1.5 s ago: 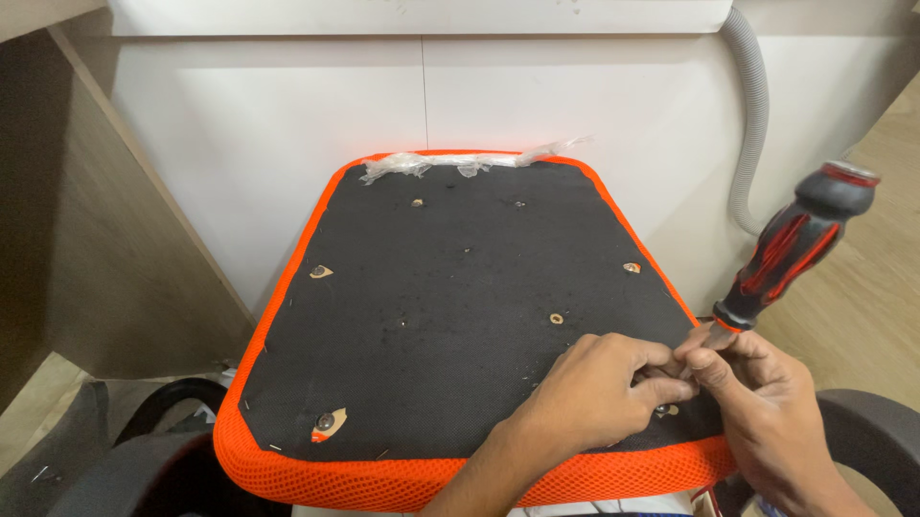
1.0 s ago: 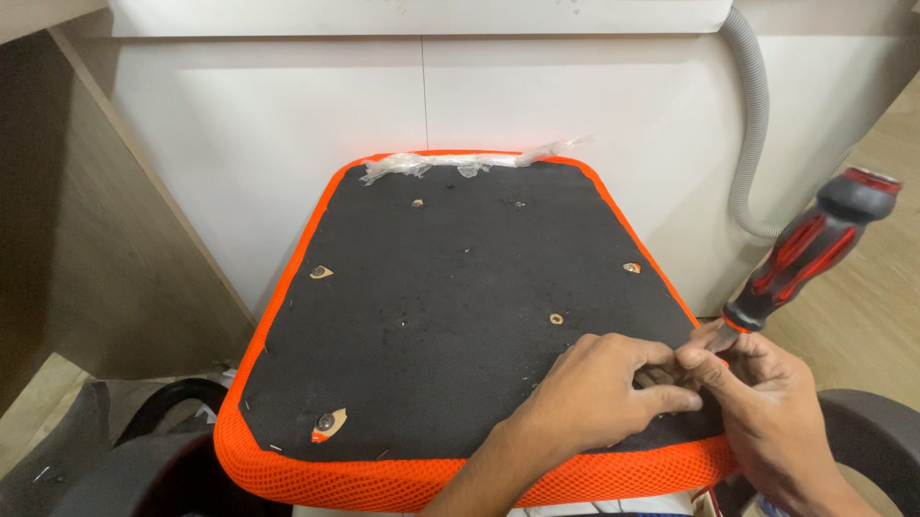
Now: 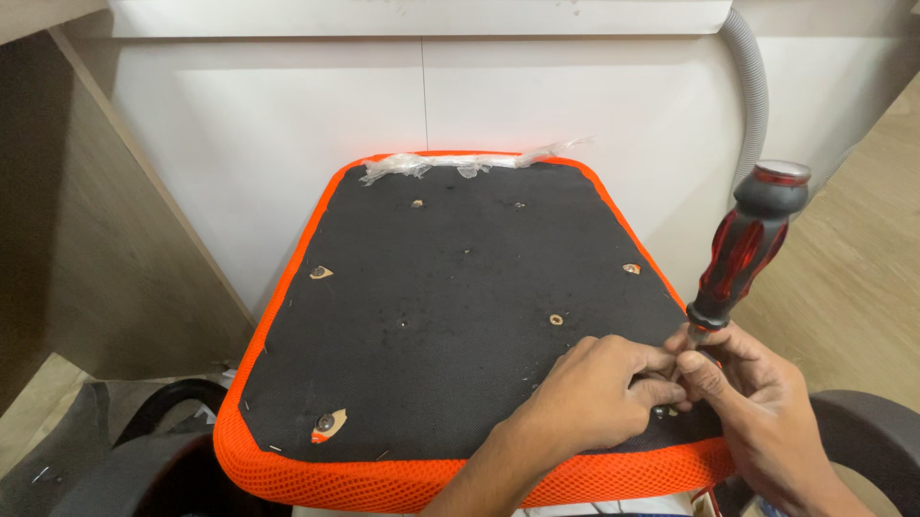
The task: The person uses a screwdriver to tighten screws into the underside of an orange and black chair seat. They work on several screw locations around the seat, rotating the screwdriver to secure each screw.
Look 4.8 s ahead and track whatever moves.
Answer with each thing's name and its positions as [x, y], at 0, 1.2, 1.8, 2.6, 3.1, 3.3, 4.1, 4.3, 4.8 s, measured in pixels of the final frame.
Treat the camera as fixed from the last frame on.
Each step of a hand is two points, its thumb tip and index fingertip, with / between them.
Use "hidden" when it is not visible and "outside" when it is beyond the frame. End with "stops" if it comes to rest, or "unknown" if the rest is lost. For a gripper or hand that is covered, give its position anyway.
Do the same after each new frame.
red and black screwdriver: [730, 276] [746, 279] [727, 276] [724, 271] [732, 275] [731, 271] [732, 274] [729, 274] [705, 267]
left hand: [684, 387]/[689, 387] [677, 398]/[672, 391] [681, 392]/[685, 383] [681, 388]/[687, 389] [670, 395]/[687, 390] [671, 387]/[686, 385] [676, 398]/[677, 396] stops
right hand: [690, 359]/[680, 352] [693, 358]/[687, 350] [691, 362]/[677, 352] [738, 309]/[666, 284] [709, 304]/[684, 300] [722, 296]/[686, 286] [765, 260]/[695, 282] [750, 264]/[684, 277] [708, 233]/[675, 254]

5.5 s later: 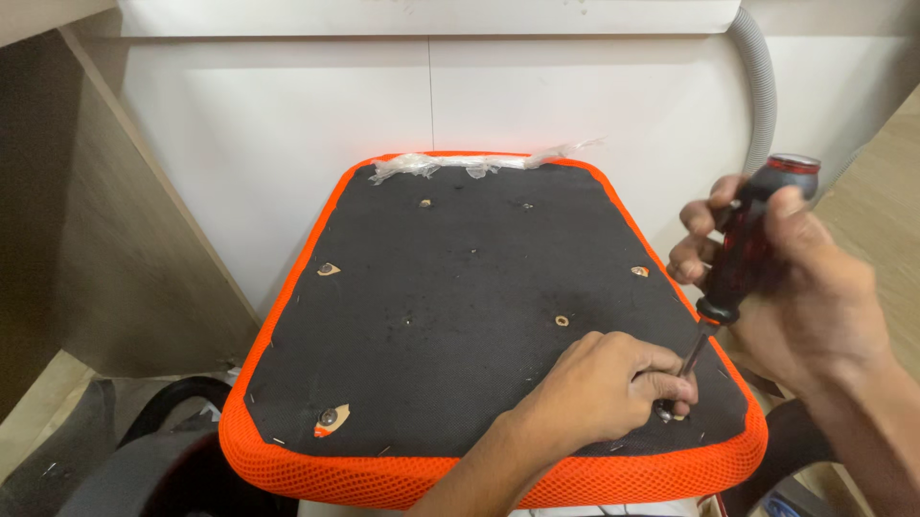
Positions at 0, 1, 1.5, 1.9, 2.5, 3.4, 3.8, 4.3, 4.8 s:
red and black screwdriver: [736, 273] [706, 259] [645, 311] [645, 314] [679, 302] [703, 305] [692, 299] [674, 291] [682, 256]
orange and black chair seat: [479, 309] [479, 309] [479, 309] [479, 309] [490, 319] [498, 324] [499, 311] stops
left hand: [688, 382]/[690, 398] [677, 382]/[664, 391] [437, 286]/[427, 243] [464, 318]/[447, 280] [340, 279]/[313, 251] [348, 292]/[329, 263] [345, 297]/[321, 287] [347, 316]/[339, 312] [348, 291]/[342, 282]
right hand: [776, 189]/[732, 230] [671, 217]/[676, 236] [602, 289]/[615, 301] [606, 297]/[621, 310] [645, 292]/[675, 296] [662, 307]/[672, 298] [650, 296]/[664, 290] [643, 281]/[663, 281] [648, 252]/[658, 250]

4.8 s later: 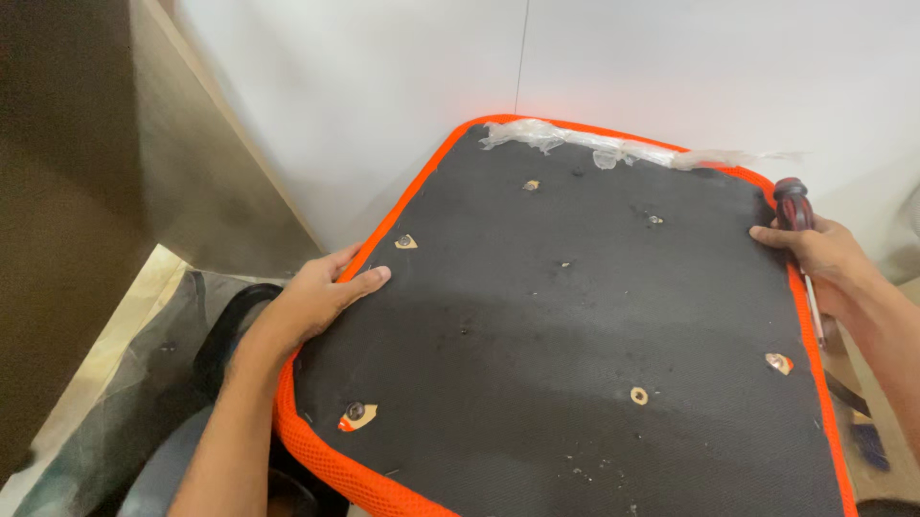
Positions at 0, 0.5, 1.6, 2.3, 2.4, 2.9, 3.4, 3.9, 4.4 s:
red and black screwdriver: [801, 241] [815, 259] [842, 233] [852, 251] [872, 264] [885, 304] [870, 304] [863, 284] [804, 228]
orange and black chair seat: [561, 323] [539, 321] [543, 306] [537, 314] [535, 307] [546, 307] [537, 308] [534, 312] [532, 318]
left hand: [384, 273]/[380, 253] [319, 338]/[237, 307] [314, 211]/[259, 193] [321, 241]/[305, 226] [335, 218]/[322, 201] [487, 262]/[469, 230] [515, 327]/[457, 276] [502, 390]/[449, 338] [479, 371]/[453, 339]
right hand: [753, 232]/[767, 229] [769, 253]/[780, 243] [781, 231]/[799, 222] [795, 253]/[795, 265] [814, 268]/[812, 283] [828, 290]/[825, 300] [815, 294]/[811, 305] [805, 280]/[807, 292] [745, 233]/[767, 244]

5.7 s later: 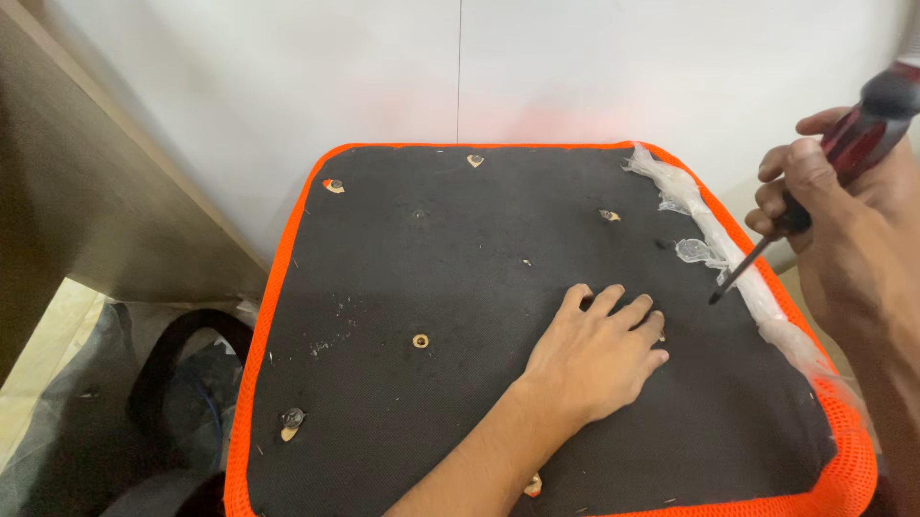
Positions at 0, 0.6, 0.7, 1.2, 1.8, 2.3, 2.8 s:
red and black screwdriver: [827, 180] [770, 223] [802, 231] [791, 223] [760, 212] [774, 219] [767, 218]
left hand: [658, 362]/[650, 325] [655, 350]/[653, 332] [650, 339]/[648, 322] [644, 329]/[645, 314] [683, 309]/[689, 298] [687, 310]/[682, 305] [690, 312]/[686, 306]
right hand: [796, 154]/[811, 136] [773, 211]/[758, 214] [795, 208]/[775, 226] [787, 196]/[768, 222] [765, 204]/[739, 207] [807, 150]/[769, 217] [846, 190]/[764, 198]

